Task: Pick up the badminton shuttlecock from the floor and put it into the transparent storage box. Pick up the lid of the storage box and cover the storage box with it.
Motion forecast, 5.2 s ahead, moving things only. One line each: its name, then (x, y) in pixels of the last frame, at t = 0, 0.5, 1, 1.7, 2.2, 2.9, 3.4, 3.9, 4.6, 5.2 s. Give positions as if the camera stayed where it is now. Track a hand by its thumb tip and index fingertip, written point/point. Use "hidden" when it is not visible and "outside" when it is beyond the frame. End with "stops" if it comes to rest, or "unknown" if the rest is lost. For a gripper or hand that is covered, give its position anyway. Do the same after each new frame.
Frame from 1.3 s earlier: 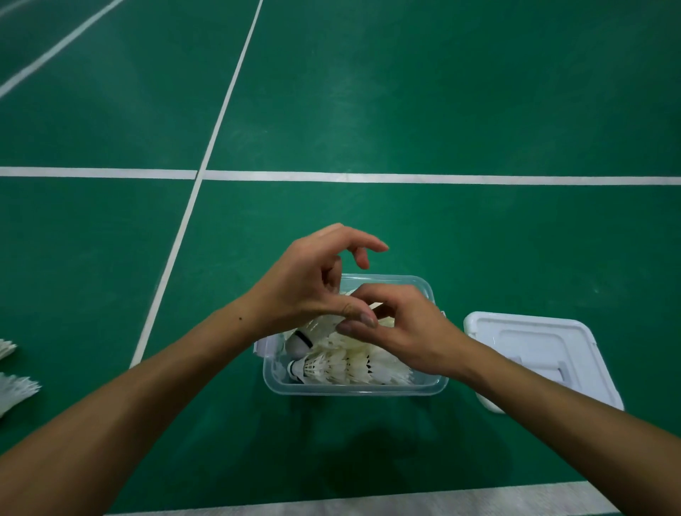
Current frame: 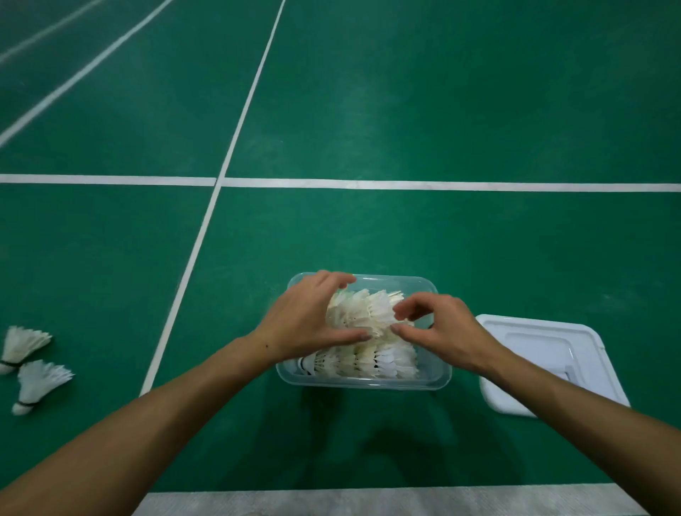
cream feather shuttlecock: (21, 347) (21, 347) (21, 347) (39, 332) (266, 231) (356, 315) (351, 309) (403, 282) (402, 318) (412, 314)
white feather shuttlecock: (39, 384) (39, 384) (39, 384) (69, 353) (340, 232) (396, 311) (387, 310) (424, 279) (414, 317) (421, 314)
left hand: (372, 335)/(356, 280) (137, 289)/(113, 236) (16, 348)/(3, 329) (46, 334)/(20, 315) (278, 262)/(271, 213) (366, 337)/(376, 301) (361, 333)/(376, 292) (411, 308)/(416, 246) (392, 332)/(390, 303) (403, 332)/(400, 287)
right hand: (391, 329)/(396, 315) (210, 292)/(226, 257) (31, 370)/(54, 342) (76, 348)/(74, 322) (356, 229)/(355, 193) (414, 320)/(414, 293) (401, 333)/(402, 297) (425, 301)/(429, 281) (412, 336)/(421, 303) (420, 328)/(435, 281)

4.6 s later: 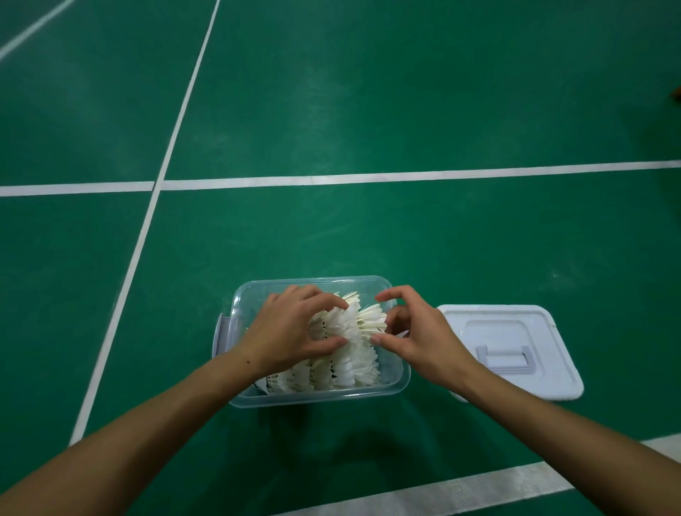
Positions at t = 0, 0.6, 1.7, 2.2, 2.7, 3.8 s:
white box lid with handle: (507, 352) (507, 352) (507, 355) (472, 258) (280, 331) (314, 336)
left hand: (349, 339)/(346, 307) (361, 337)/(355, 289) (491, 378)/(462, 338) (437, 267)/(399, 220) (217, 330)/(186, 302) (251, 338)/(226, 325)
right hand: (371, 339)/(377, 303) (377, 331)/(390, 279) (562, 378)/(572, 356) (554, 279)/(556, 251) (356, 314)/(365, 307) (382, 322)/(404, 315)

